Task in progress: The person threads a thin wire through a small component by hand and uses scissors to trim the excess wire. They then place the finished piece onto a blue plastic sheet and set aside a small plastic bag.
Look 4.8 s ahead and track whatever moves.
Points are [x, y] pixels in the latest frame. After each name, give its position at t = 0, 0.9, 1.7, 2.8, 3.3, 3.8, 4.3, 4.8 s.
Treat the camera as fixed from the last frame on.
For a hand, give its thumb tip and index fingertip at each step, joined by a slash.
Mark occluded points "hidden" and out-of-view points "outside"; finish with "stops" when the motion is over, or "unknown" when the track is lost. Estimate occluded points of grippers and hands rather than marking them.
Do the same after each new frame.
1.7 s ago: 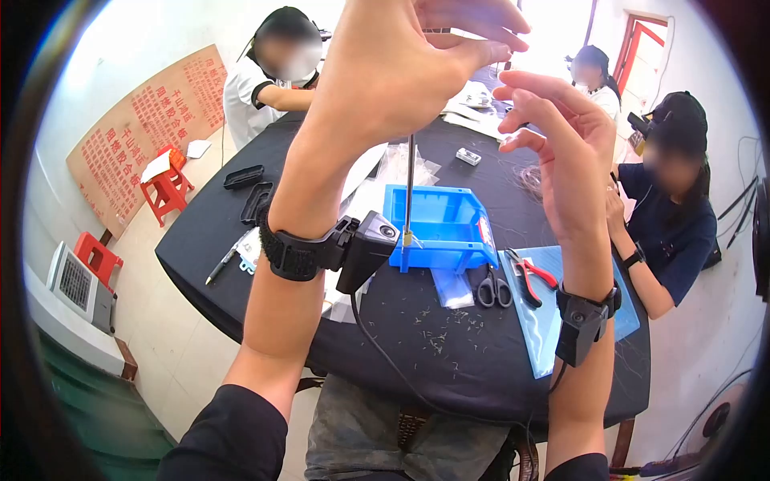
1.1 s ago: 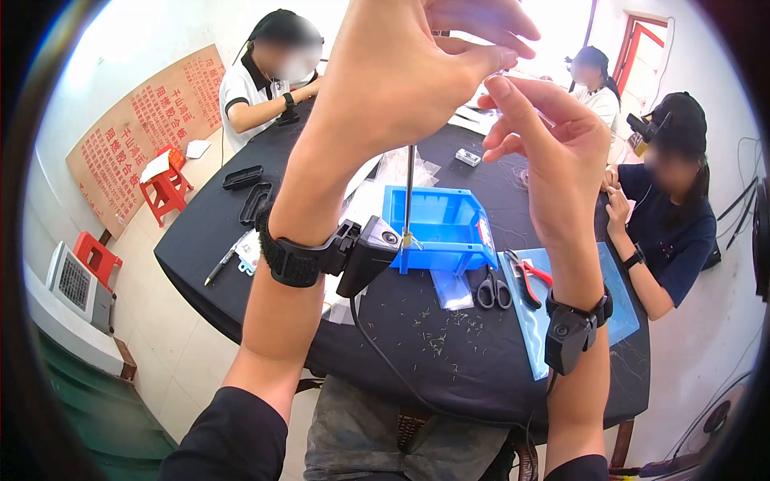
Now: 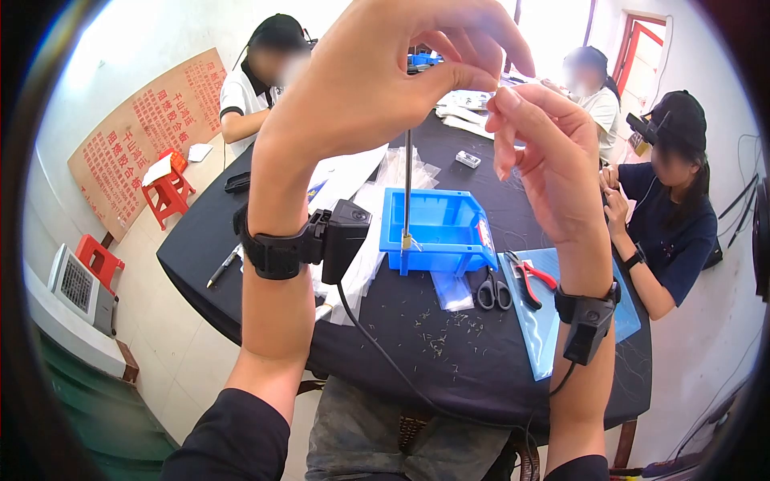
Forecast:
thin line with small metal hook: [498, 88] [407, 49] [417, 75] [460, 65] [473, 74] [476, 78] [430, 71] [419, 74]
left hand: [477, 78]/[519, 61] [423, 37]/[424, 28] [402, 68]/[425, 52] [460, 41]/[465, 38] [476, 48]/[483, 45] [492, 64]/[490, 61] [438, 58]/[451, 50] [429, 73]/[443, 56]
right hand: [513, 94]/[488, 100] [414, 138]/[424, 110] [405, 147]/[408, 140] [472, 96]/[480, 67] [474, 98]/[483, 69] [472, 99]/[480, 74] [427, 123]/[434, 97] [409, 147]/[410, 136]

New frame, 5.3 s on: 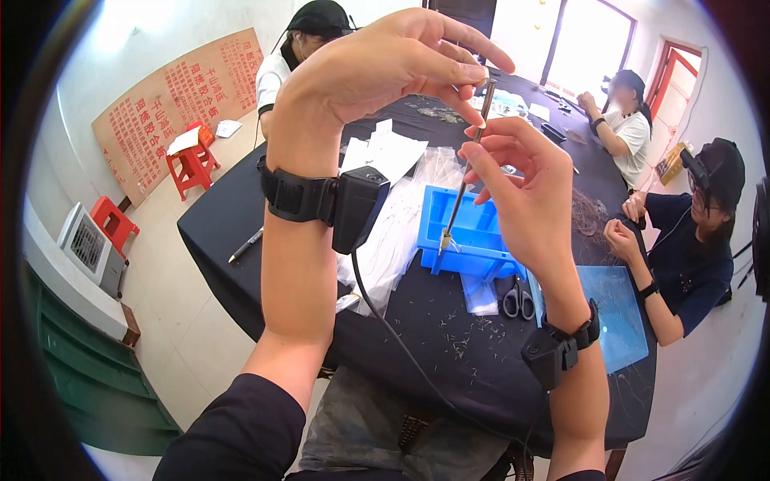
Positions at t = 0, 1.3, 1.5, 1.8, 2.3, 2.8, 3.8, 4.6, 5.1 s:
thin line with small metal hook: [487, 81] [487, 62] [483, 67] [475, 76] [481, 85] [483, 97] [473, 101] [463, 99] [456, 102]
left hand: [495, 85]/[508, 71] [488, 42]/[510, 48] [486, 46]/[507, 48] [483, 68]/[485, 57] [481, 77]/[475, 60] [484, 90]/[481, 67] [486, 99]/[484, 76] [468, 94]/[480, 72] [469, 114]/[476, 60]
right hand: [471, 149]/[472, 137] [500, 67]/[494, 59] [499, 68]/[495, 65] [488, 74]/[485, 72] [494, 76]/[486, 73] [496, 94]/[484, 84] [487, 101]/[481, 86] [474, 98]/[472, 88] [467, 101]/[467, 83]

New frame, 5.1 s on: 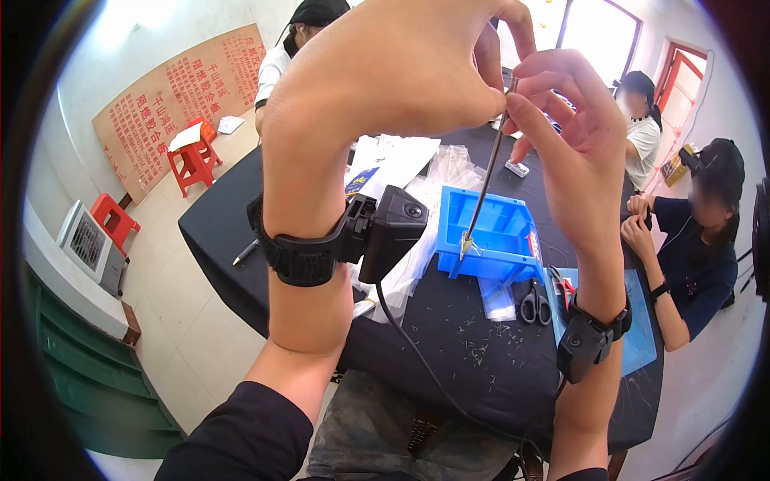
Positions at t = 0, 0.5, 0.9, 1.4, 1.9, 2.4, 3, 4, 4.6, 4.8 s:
thin line with small metal hook: [505, 101] [505, 102] [506, 101] [515, 100] [516, 92] [513, 88] [518, 95] [515, 113] [525, 120] [529, 130]
left hand: [530, 116]/[529, 58] [531, 95]/[523, 80] [521, 101]/[520, 84] [534, 100]/[521, 80] [543, 82]/[531, 47] [543, 85]/[532, 50] [548, 89]/[545, 51] [541, 112]/[556, 74] [556, 121]/[540, 103] [541, 134]/[529, 99]
right hand: [513, 100]/[513, 81] [514, 102]/[508, 73] [508, 97]/[508, 72] [530, 89]/[519, 77] [525, 95]/[518, 76] [522, 95]/[519, 74] [523, 98]/[524, 73] [521, 106]/[522, 81] [537, 114]/[547, 79] [563, 101]/[566, 81]

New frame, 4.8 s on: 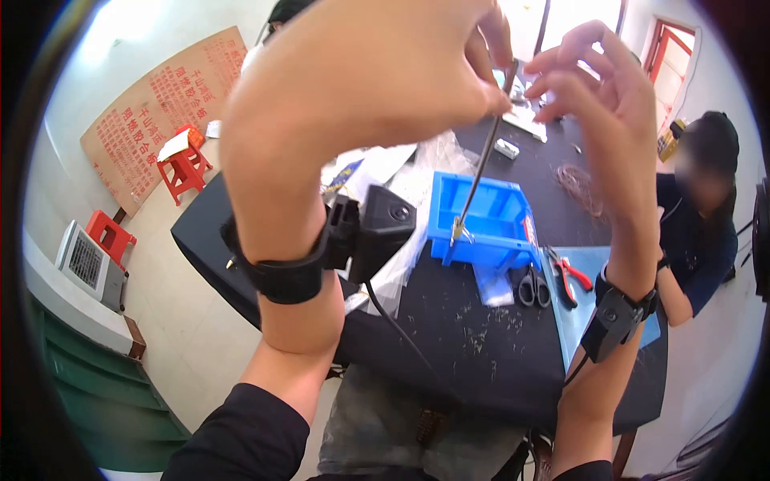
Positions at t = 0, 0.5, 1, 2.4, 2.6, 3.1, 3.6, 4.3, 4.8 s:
thin line with small metal hook: [507, 105] hidden hidden [509, 86] [510, 81] [503, 73] [507, 76] [507, 72] [501, 76]
narrow clear plastic bag: hidden hidden [485, 288] [545, 275] [605, 127] [531, 50] [528, 45] [517, 48] [503, 37]
left hand: [519, 107]/[505, 72] [564, 191]/[535, 138] [595, 226]/[564, 180] [523, 75]/[509, 92] [511, 83]/[494, 95] [528, 93]/[514, 80] [514, 85]/[498, 79] [511, 78]/[495, 80] [514, 80]/[489, 68]
right hand: [544, 73]/[546, 53] [543, 221]/[541, 215] [501, 315]/[493, 291] [574, 294]/[575, 279] [636, 125]/[614, 94] [550, 48]/[563, 47] [548, 43]/[563, 47] [542, 51]/[563, 46] [507, 72]/[532, 36]

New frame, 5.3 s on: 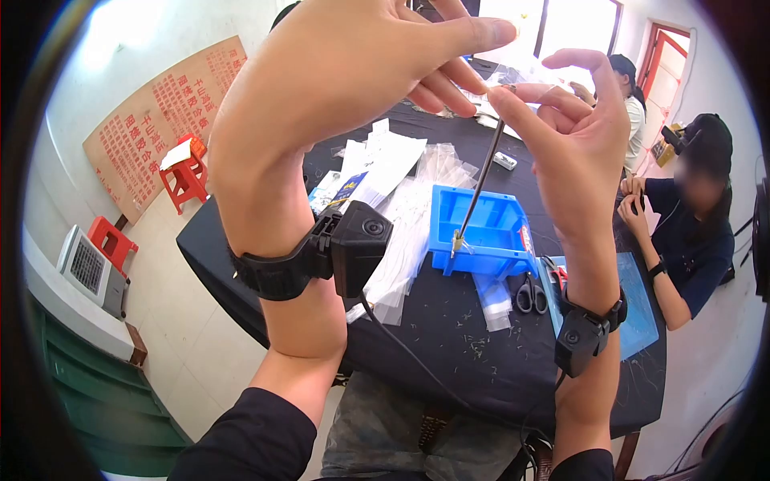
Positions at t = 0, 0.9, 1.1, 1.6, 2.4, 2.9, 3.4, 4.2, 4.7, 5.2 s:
narrow clear plastic bag: [507, 54] [494, 106] [487, 128] [474, 156] [455, 99] [378, 209] [402, 237] [381, 229] [385, 245] hidden
thin loose line: hidden hidden hidden hidden hidden hidden hidden [624, 394] [615, 369] [613, 357]
left hand: [537, 17]/[476, 52] outside/[394, 17] [453, 4]/[405, 32] [495, 94]/[488, 83] outside [401, 134]/[398, 136] [426, 190]/[429, 186] [393, 192]/[406, 174] [392, 206]/[403, 195] [383, 174]/[396, 165]
right hand: [499, 96]/[541, 63] [483, 163]/[498, 70] [476, 194]/[467, 102] [463, 236]/[445, 197] [472, 231]/[448, 141] [556, 175]/[552, 153] [599, 478]/[602, 455] [641, 384]/[640, 360] [613, 370]/[626, 364] [617, 347]/[620, 350]

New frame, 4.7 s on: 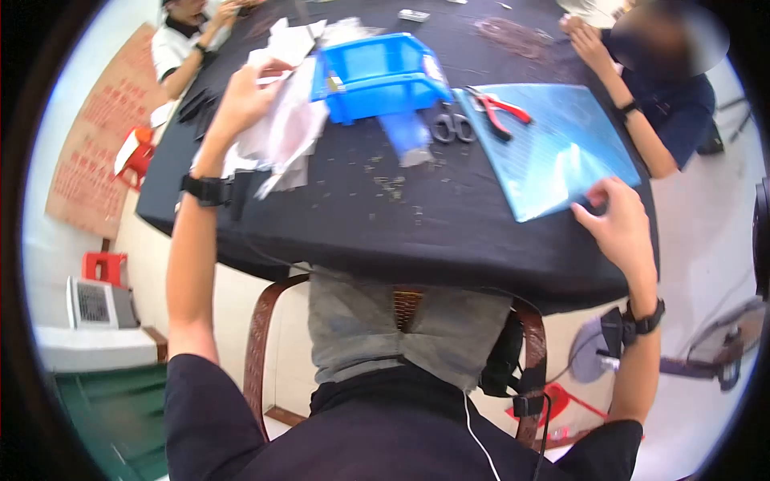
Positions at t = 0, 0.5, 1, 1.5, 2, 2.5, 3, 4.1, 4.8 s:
thin loose line: [586, 207] [575, 187] [510, 86] [471, 61] [486, 50] [459, 49] [439, 29] [425, 55] [417, 55]
left hand: [278, 83]/[288, 70] [213, 54]/[220, 41] [251, 141]/[268, 134] [486, 86]/[465, 36] [470, 84]/[492, 31] [448, 43]/[450, 9] [409, 8]/outside [392, 9]/outside [381, 7]/outside
right hand: [583, 208]/[599, 201] [577, 174]/[584, 180] [515, 59]/[513, 69] [491, 34]/[485, 43] [489, 19]/[484, 29] [469, 48]/[466, 57] [460, 53]/[458, 67] [448, 107]/[447, 107] [441, 113]/[421, 103]

